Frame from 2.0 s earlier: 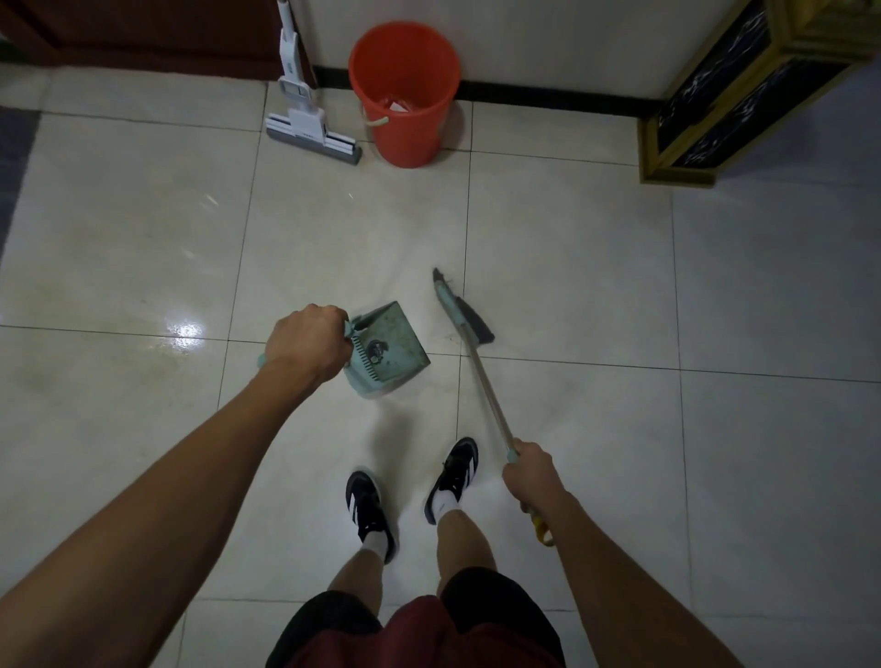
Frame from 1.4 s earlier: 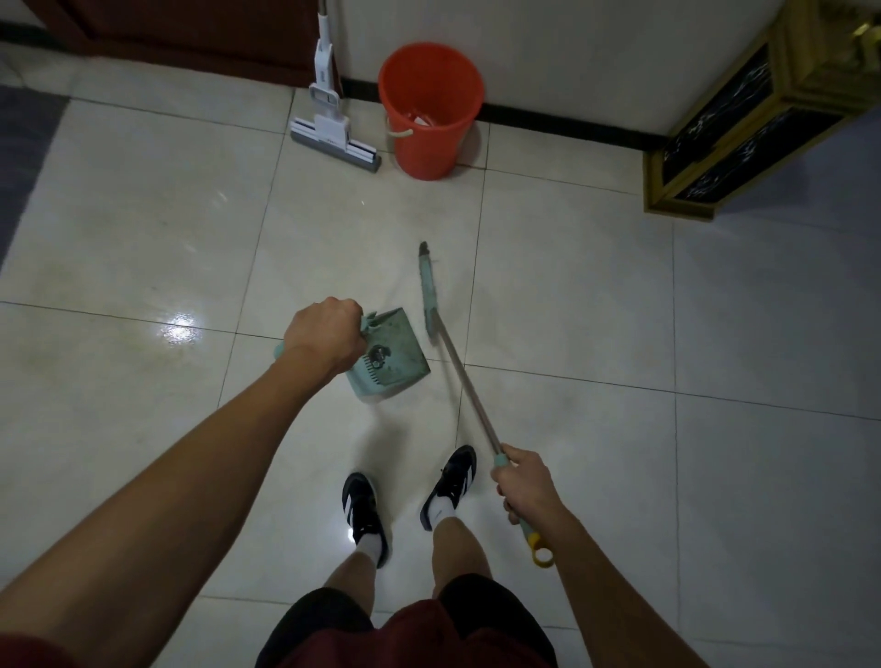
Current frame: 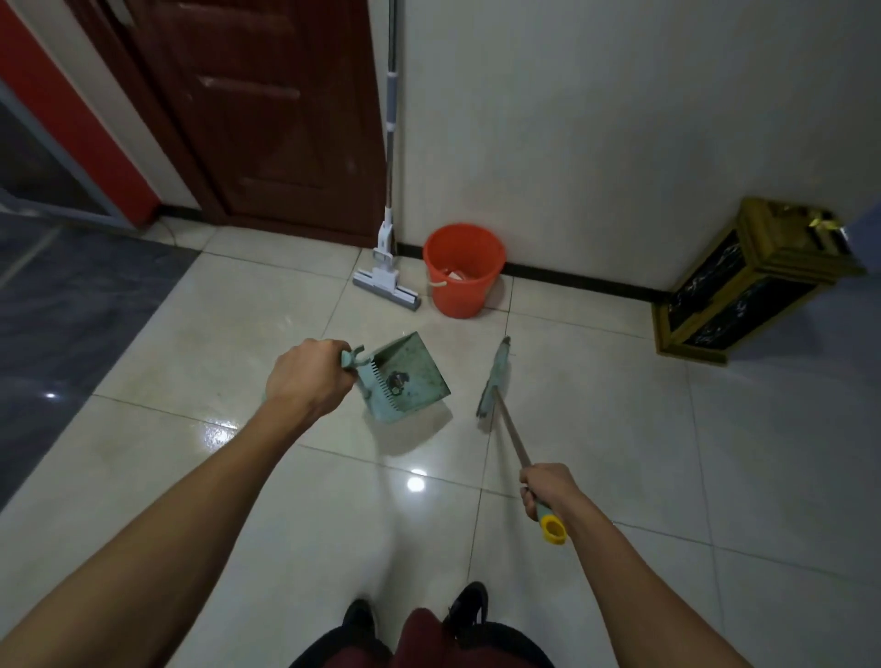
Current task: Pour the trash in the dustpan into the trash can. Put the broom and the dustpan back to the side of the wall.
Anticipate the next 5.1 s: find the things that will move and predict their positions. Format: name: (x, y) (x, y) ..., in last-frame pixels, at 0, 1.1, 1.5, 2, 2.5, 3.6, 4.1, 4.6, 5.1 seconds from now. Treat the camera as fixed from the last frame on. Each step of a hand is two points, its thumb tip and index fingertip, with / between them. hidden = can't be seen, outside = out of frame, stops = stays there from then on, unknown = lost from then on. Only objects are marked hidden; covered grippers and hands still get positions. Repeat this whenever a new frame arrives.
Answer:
green long-handled dustpan: (401, 379) (444, 163) (479, 151) (513, 148) (534, 165) (461, 299) (443, 385) (442, 395) (438, 398)
green broom with yellow-tipped handle: (509, 427) (529, 290) (547, 277) (567, 269) (586, 281) (554, 336) (516, 370) (502, 391) (505, 402)
left hand: (352, 367)/(345, 369) (419, 173)/(423, 170) (468, 188)/(473, 190) (516, 184)/(513, 189) (539, 205)/(537, 212) (454, 326)/(451, 319) (456, 427)/(453, 418) (494, 457)/(478, 441) (518, 460)/(492, 439)
right hand: (525, 486)/(521, 485) (543, 326)/(538, 328) (561, 306)/(556, 310) (584, 296)/(580, 298) (598, 306)/(595, 305) (587, 362)/(585, 367) (566, 394)/(563, 401) (554, 415)/(545, 420) (555, 425)/(544, 431)

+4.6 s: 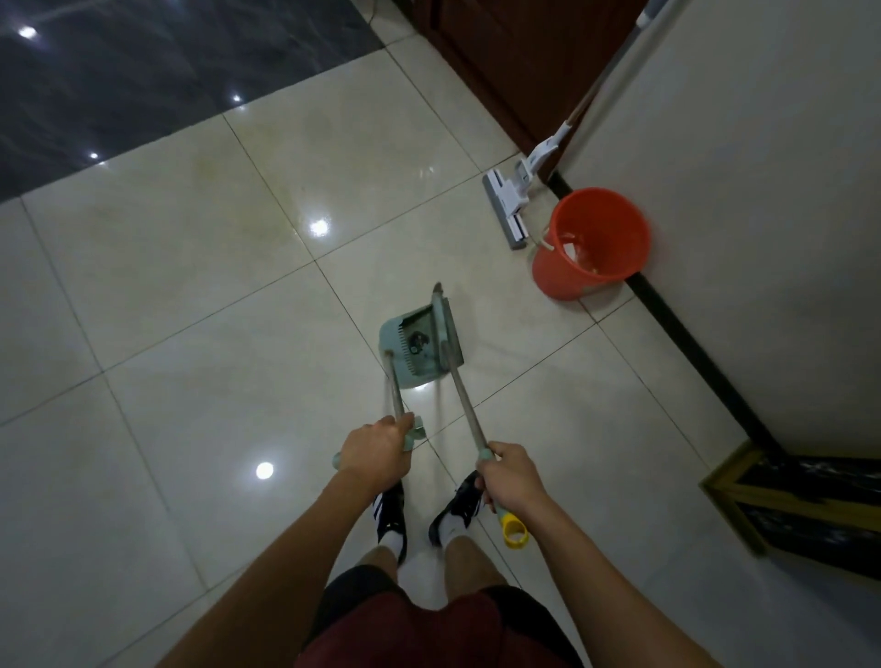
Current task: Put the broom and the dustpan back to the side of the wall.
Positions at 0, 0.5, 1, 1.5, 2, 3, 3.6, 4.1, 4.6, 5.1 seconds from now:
green long-handled dustpan: (414, 347) (413, 345) (409, 343) (409, 343) (408, 341) (517, 397) (621, 381) (644, 354) (652, 335) (650, 331)
green broom with yellow-tipped handle: (464, 397) (452, 410) (433, 419) (431, 417) (429, 410) (607, 378) (777, 327) (819, 278) (842, 264) (853, 251)
left hand: (404, 443)/(408, 416) (425, 464)/(425, 425) (428, 483)/(433, 434) (426, 484)/(450, 452) (427, 464)/(443, 438) (604, 390)/(611, 380) (771, 338)/(788, 329) (823, 280)/(821, 275) (841, 269)/(837, 262) (854, 254)/(847, 248)
right hand: (487, 464)/(476, 459) (472, 476)/(461, 469) (443, 497)/(438, 499) (445, 495)/(441, 488) (475, 463)/(482, 453) (690, 472)/(700, 447) (830, 432)/(834, 417) (855, 358)/(853, 355) outside (878, 343)/(863, 336)

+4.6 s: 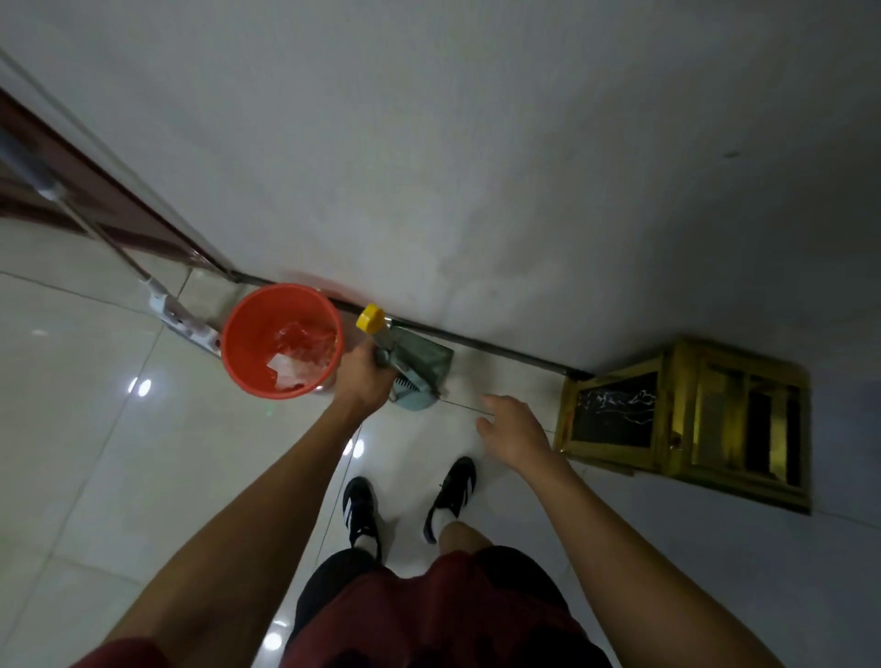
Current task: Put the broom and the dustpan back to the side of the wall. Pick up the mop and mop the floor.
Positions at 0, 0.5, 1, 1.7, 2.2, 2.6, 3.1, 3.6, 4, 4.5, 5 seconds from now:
white sponge mop with steel pole: (62, 202) (62, 202) (62, 202) (62, 202) (62, 202) (62, 202) (62, 202) (31, 154) outside outside (23, 540)
left hand: (389, 367)/(387, 355) (377, 361)/(376, 347) (283, 455)/(286, 434) outside outside outside outside outside outside outside outside
right hand: (479, 416)/(486, 393) (471, 414)/(471, 393) (377, 474)/(380, 453) (91, 504)/(102, 476) (61, 363)/(83, 358) (11, 245)/(37, 236) outside outside outside unknown

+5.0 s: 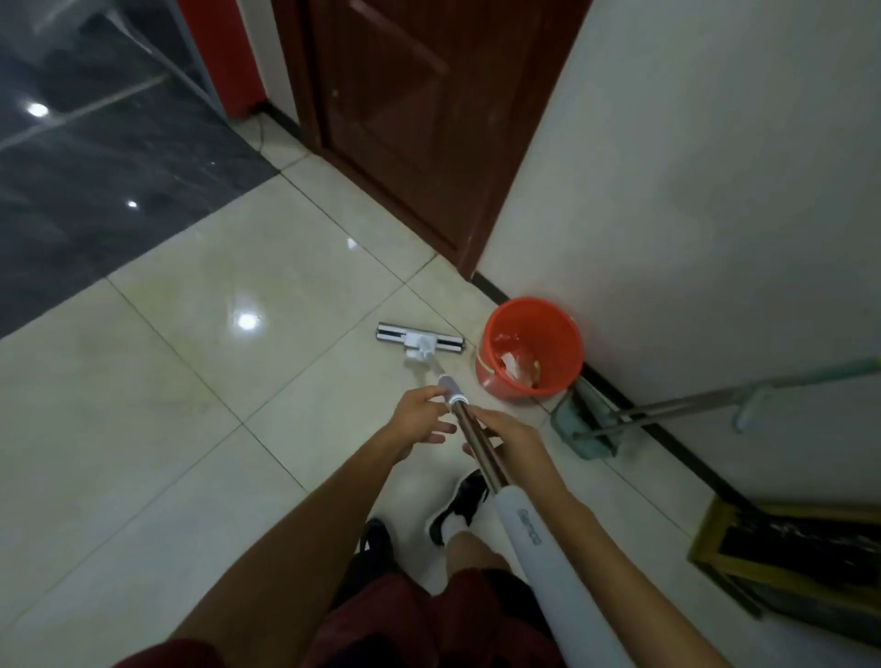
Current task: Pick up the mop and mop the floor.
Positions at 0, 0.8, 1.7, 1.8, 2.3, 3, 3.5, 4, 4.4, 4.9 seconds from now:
white sponge mop with steel pole: (458, 402) (486, 487) (510, 503) (509, 505) (430, 527) (204, 562) (123, 497) (56, 455) outside outside
left hand: (450, 406)/(454, 396) (497, 476)/(487, 476) (523, 498)/(508, 497) (521, 503)/(509, 502) (434, 513)/(426, 516) (201, 549)/(208, 554) (116, 485)/(123, 490) (41, 443)/(52, 452) outside outside
right hand: (466, 444)/(450, 418) (503, 539)/(493, 519) (544, 564)/(544, 564) (545, 570)/(545, 568) (472, 597)/(470, 594) (215, 620)/(203, 610) (120, 518)/(118, 517) (29, 461)/(29, 459) outside outside

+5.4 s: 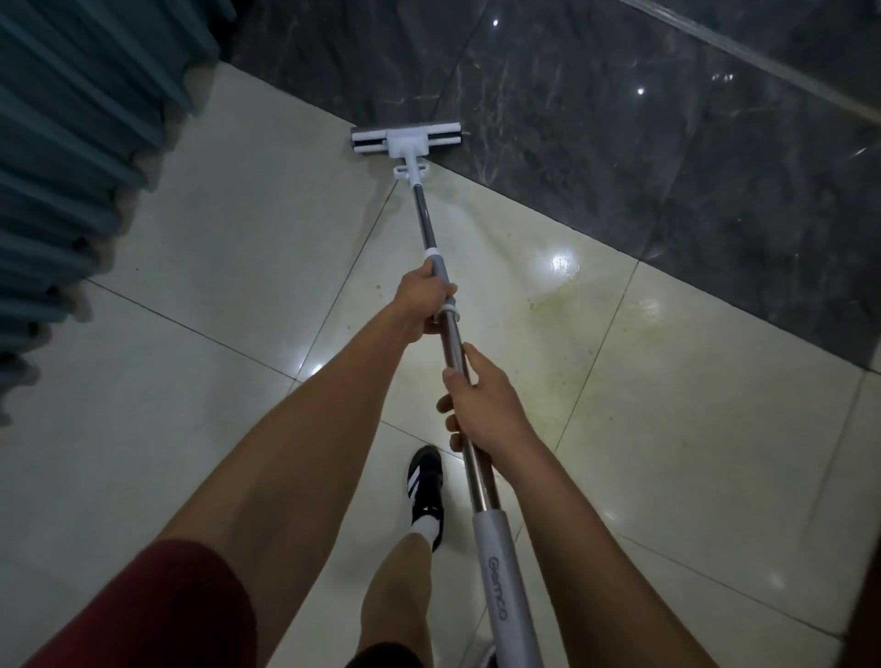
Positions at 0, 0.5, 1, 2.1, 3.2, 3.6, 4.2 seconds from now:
white sponge mop with steel pole: (447, 310) (495, 508) outside (386, 500) outside outside outside
left hand: (454, 290)/(452, 282) (498, 472)/(486, 453) outside/(509, 656) (391, 464)/(387, 453) outside outside outside
right hand: (451, 371)/(447, 343) (522, 607)/(518, 559) outside (398, 585)/(401, 546) outside outside outside

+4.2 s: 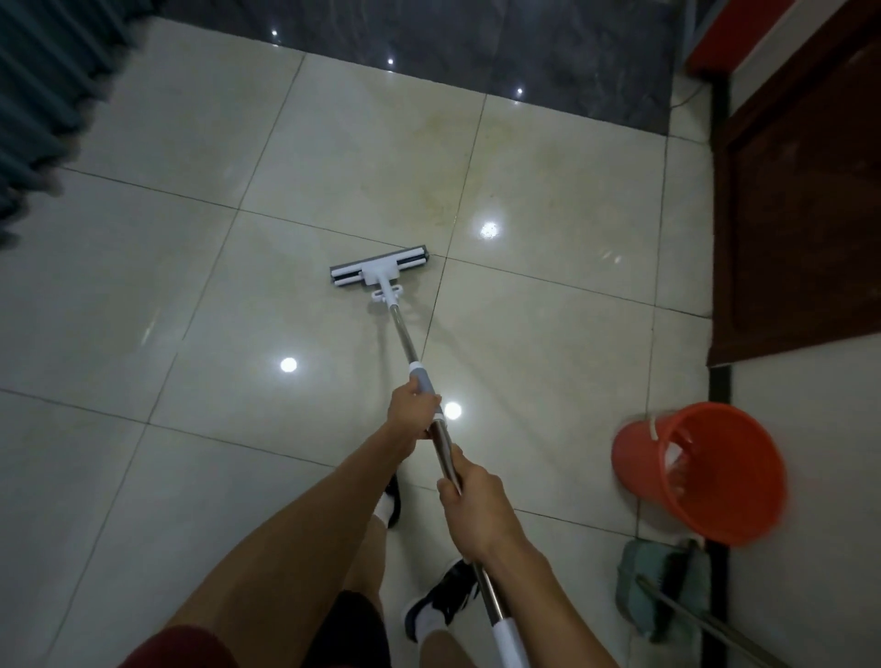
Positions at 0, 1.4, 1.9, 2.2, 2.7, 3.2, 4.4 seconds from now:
white sponge mop with steel pole: (436, 417) (391, 188) (391, 67) (365, 8) outside (358, 26) (284, 200)
left hand: (440, 400)/(429, 389) (393, 192)/(386, 188) (395, 86)/(392, 65) (371, 23)/(369, 11) outside (370, 38)/(366, 46) (311, 207)/(314, 200)
right hand: (445, 475)/(442, 441) (387, 191)/(388, 185) (389, 66)/(392, 63) outside/(366, 0) outside (344, 12)/(353, 17) (242, 201)/(258, 203)

